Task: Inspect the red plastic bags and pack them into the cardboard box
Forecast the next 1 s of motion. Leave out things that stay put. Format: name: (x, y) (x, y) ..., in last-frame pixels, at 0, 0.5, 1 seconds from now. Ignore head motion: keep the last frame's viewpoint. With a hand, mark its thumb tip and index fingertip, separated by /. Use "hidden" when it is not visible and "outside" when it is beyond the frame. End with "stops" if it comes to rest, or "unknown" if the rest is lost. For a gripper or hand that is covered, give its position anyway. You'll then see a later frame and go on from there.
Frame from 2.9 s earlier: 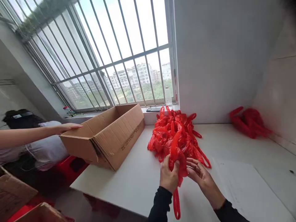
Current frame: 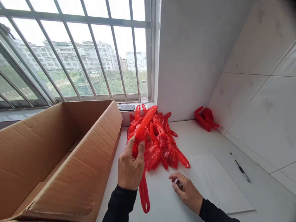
knotted red plastic bag: (143, 143) (151, 136) (153, 142)
left hand: (144, 144)/(140, 136) (156, 141)/(150, 130) (156, 152)/(153, 140)

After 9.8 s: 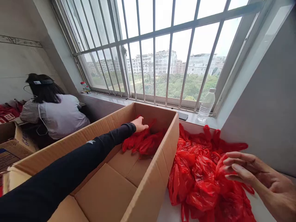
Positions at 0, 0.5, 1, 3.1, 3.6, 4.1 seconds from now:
knotted red plastic bag: (138, 136) (146, 139) hidden hidden hidden hidden
knotted red plastic bag: hidden hidden hidden (220, 144) (226, 149) hidden
left hand: (150, 127)/(145, 119) (158, 136)/(158, 134) unknown
right hand: (236, 165)/(229, 156) (218, 137)/(215, 136) (206, 138)/(211, 140) (233, 139)/(230, 138) (219, 143)/(223, 146) unknown

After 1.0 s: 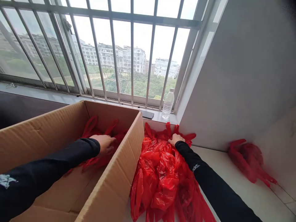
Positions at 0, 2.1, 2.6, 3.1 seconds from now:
right hand: (169, 137)/(173, 138) (187, 137)/(185, 135) (179, 140)/(182, 142) unknown

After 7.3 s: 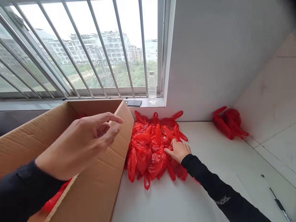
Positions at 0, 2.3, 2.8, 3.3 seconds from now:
knotted red plastic bag: (169, 124) (169, 124) (167, 123) (171, 117)
right hand: (166, 148)/(172, 145) (174, 131)/(173, 130) (171, 121)/(174, 121) (168, 104)/(171, 106)

